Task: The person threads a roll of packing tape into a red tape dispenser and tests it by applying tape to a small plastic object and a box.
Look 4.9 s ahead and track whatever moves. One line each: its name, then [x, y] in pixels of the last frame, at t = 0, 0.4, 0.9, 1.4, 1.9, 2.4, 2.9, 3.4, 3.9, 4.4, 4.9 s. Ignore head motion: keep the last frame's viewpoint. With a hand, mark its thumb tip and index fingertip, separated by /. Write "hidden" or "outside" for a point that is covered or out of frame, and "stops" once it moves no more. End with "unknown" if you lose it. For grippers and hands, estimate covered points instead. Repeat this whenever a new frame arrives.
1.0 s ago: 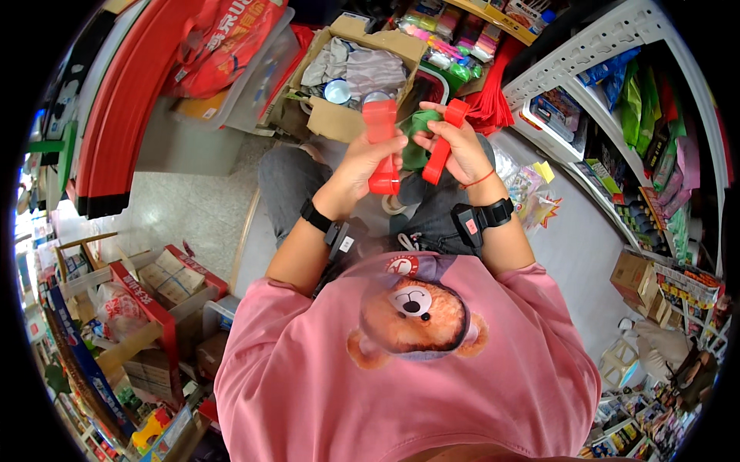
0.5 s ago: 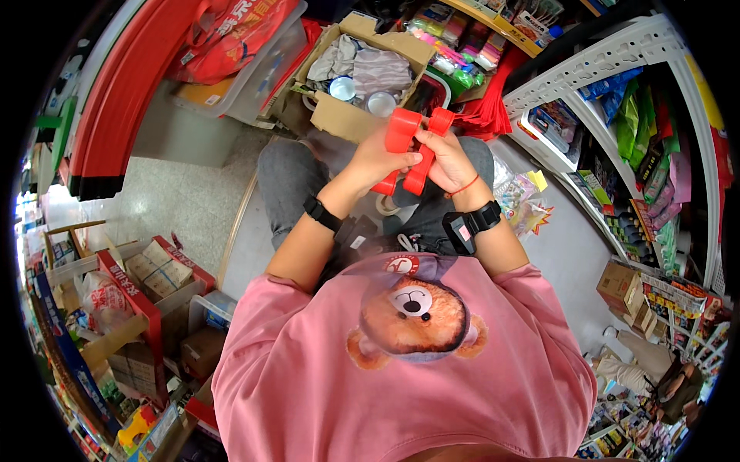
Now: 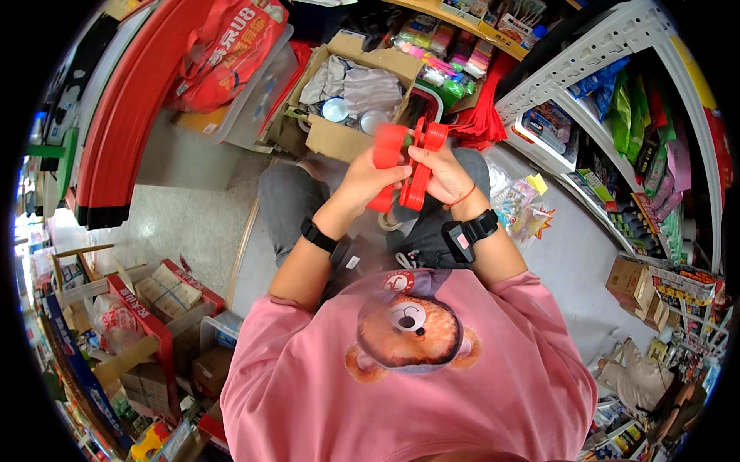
wide red tape dispenser: [385, 166] [386, 166] [379, 165] [370, 157] [381, 168] [376, 163] [364, 160] [379, 175] [379, 160] stops
narrow red tape dispenser: [423, 165] [423, 163] [424, 156] [415, 148] [426, 150] [422, 151] [425, 155] [420, 152] [415, 158] stops
green cloth: hidden hidden [411, 140] [391, 161] [410, 174] [401, 152] [400, 172] [405, 170] [402, 134] [403, 141] [403, 147]
left hand: [408, 168]/[404, 156] [410, 167]/[407, 156] [399, 165]/[403, 155] [388, 148]/[389, 147] [401, 165]/[403, 151] [391, 156]/[392, 146] [371, 149]/[377, 141] [390, 170]/[398, 161] [399, 161]/[398, 146] [398, 162]/[397, 145] [392, 158]/[394, 146]
right hand: [415, 149]/[399, 133] [414, 149]/[402, 134] [416, 139]/[409, 127] [404, 127]/[398, 120] [408, 133]/[409, 130] [402, 140]/[402, 132] [403, 138]/[402, 135] [399, 138]/[401, 135] [405, 138]/[403, 128] [404, 142]/[396, 132] [400, 144]/[396, 134]

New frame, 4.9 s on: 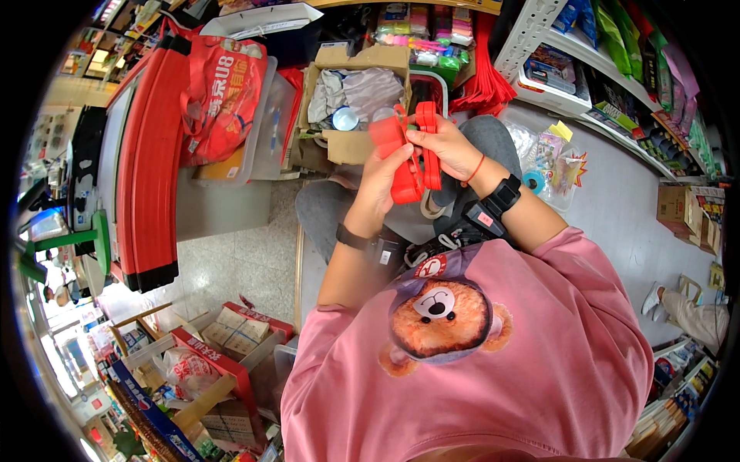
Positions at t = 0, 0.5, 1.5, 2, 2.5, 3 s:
wide red tape dispenser: [398, 159] [395, 157] [410, 171] [412, 171] [404, 168] [403, 161]
narrow red tape dispenser: [429, 146] [439, 138] [439, 138] [439, 139] [444, 141] [428, 155]
green cloth: [417, 134] [419, 141] [431, 159] [435, 161] [432, 162] hidden
left hand: [409, 148]/[408, 136] [408, 147]/[406, 140] [421, 162]/[424, 152] [425, 169]/[425, 153] [421, 166]/[418, 151] [425, 160]/[416, 143]

